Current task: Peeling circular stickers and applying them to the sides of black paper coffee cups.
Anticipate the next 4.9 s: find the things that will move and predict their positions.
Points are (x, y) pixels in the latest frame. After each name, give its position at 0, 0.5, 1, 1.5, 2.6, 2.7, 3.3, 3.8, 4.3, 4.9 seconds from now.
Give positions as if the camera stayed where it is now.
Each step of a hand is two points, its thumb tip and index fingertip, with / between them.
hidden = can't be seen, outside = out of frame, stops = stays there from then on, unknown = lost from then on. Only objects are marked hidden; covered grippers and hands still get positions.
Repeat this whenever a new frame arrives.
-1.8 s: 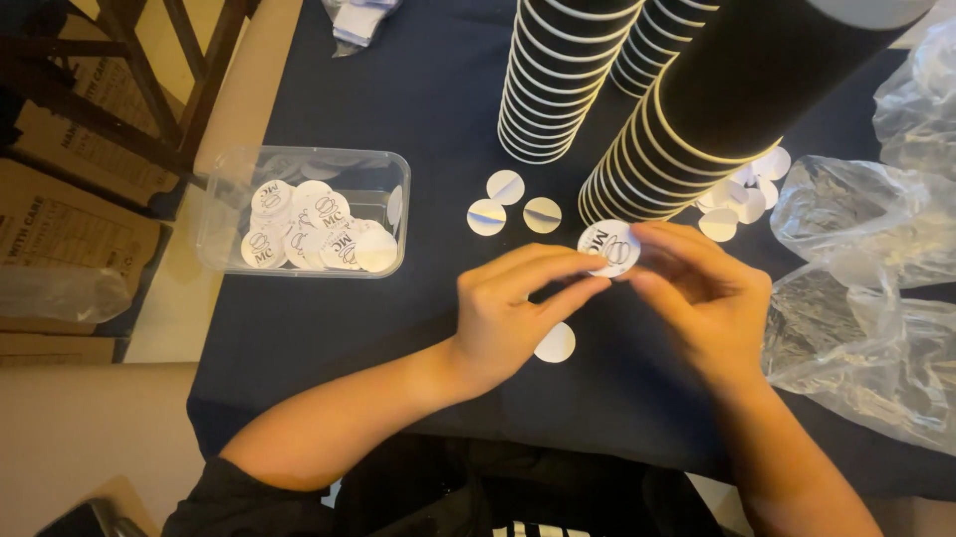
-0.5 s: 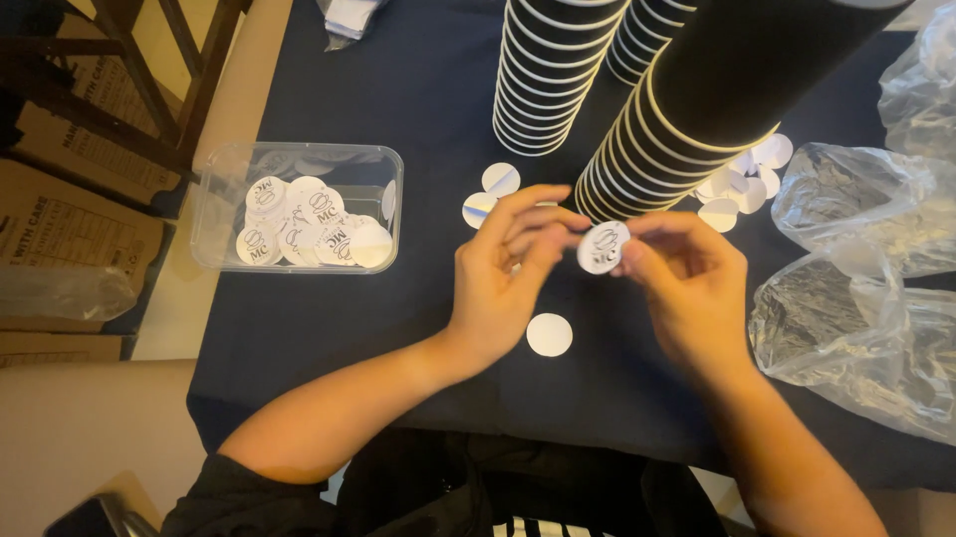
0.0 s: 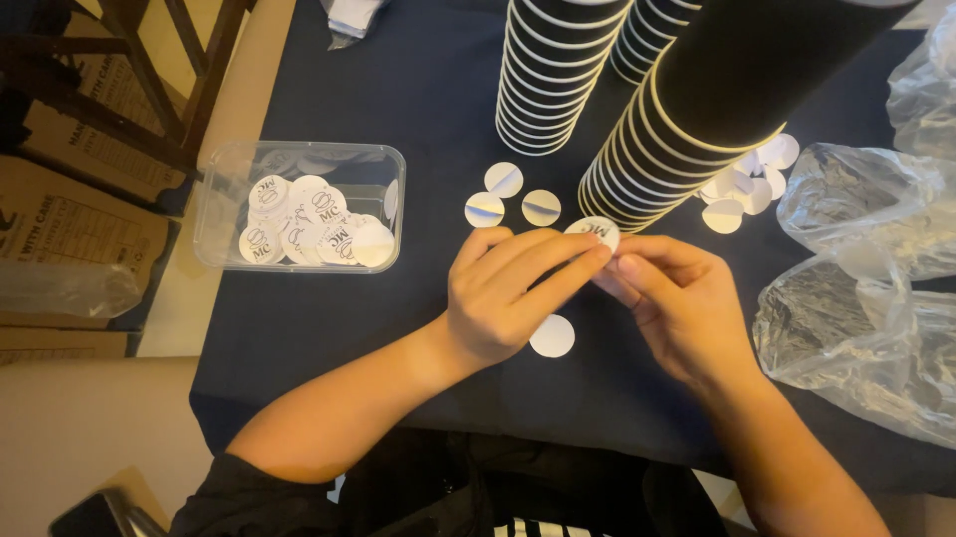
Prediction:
round white MC logo sticker: (593, 239) (605, 244) (607, 248) (606, 249) (604, 250) stops
left hand: (595, 257)/(605, 251) (598, 273)/(608, 263) (602, 277)/(611, 269) (599, 278)/(609, 271) (598, 284)/(607, 276) (597, 284)/(605, 276) stops
right hand: (621, 255)/(612, 256) (618, 265)/(609, 262) (619, 271)/(614, 265) (619, 271)/(618, 264) (614, 275)/(615, 272) stops

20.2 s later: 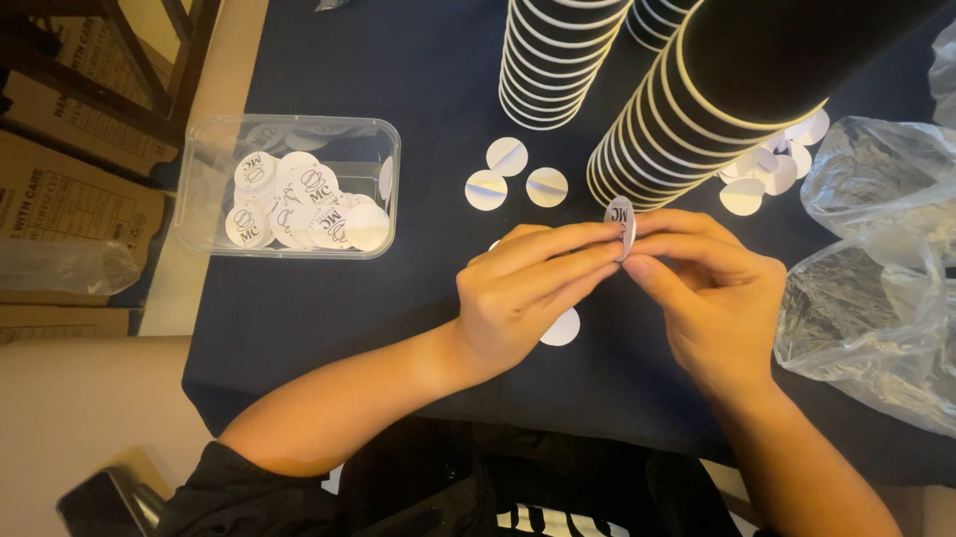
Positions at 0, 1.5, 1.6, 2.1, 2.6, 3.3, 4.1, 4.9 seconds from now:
left hand: (611, 269)/(618, 249) (604, 266)/(615, 253) (605, 265)/(617, 253) (602, 263)/(613, 250) (603, 258)/(610, 243) stops
right hand: (629, 259)/(633, 248) (624, 253)/(630, 244) (624, 251)/(627, 243) (619, 252)/(622, 241) (617, 250)/(619, 238) (618, 254)/(620, 243) (614, 253)/(619, 240) (613, 245)/(618, 234)

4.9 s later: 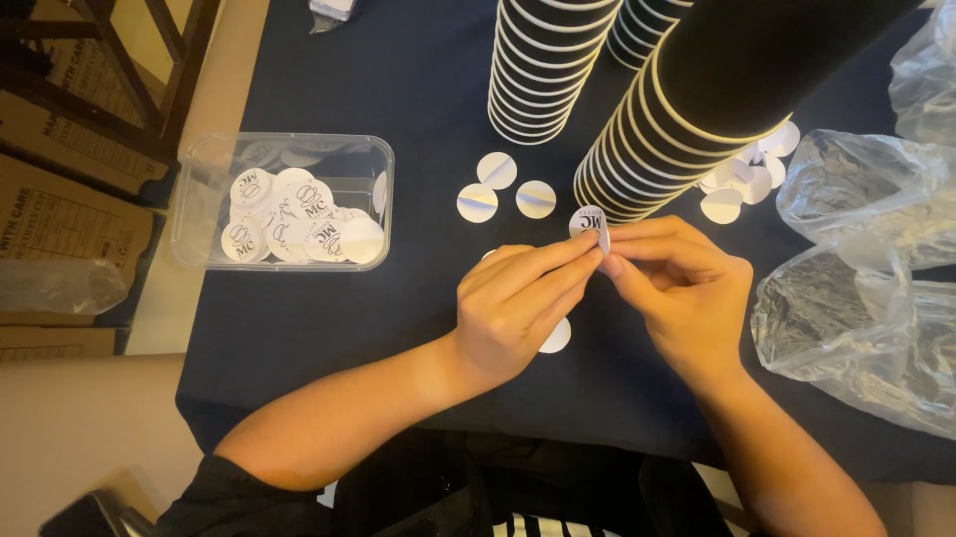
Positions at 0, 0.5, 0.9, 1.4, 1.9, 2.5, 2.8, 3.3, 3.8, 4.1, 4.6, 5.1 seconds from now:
round white MC logo sticker: (590, 228) (591, 229) (601, 233) (603, 242) (609, 235) (600, 286) (606, 307) (618, 230) (568, 245) (581, 233) (577, 263) (577, 263)
round white sticker: (488, 254) (488, 254) (488, 254) (488, 254) (488, 254) (488, 254) (488, 254) (488, 254) (515, 282) (540, 254) (569, 237) (581, 238)
left hand: (587, 259)/(597, 253) (589, 258)/(601, 253) (600, 268)/(606, 256) (592, 247)/(590, 238) (592, 237)/(596, 229) (589, 287)/(598, 287) (592, 315)/(606, 319) (561, 239)/(567, 173) (496, 314)/(496, 266) (529, 283)/(537, 232) (561, 258)/(571, 210) (580, 244)/(587, 219)
right hand: (600, 252)/(604, 242) (602, 254)/(606, 244) (615, 251)/(619, 247) (612, 253)/(619, 248) (626, 230)/(631, 235) (599, 286)/(614, 268) (609, 282)/(617, 305) (628, 238)/(628, 226) (580, 259)/(576, 235) (593, 246)/(591, 223) (586, 260)/(586, 245) (595, 248)/(591, 228)

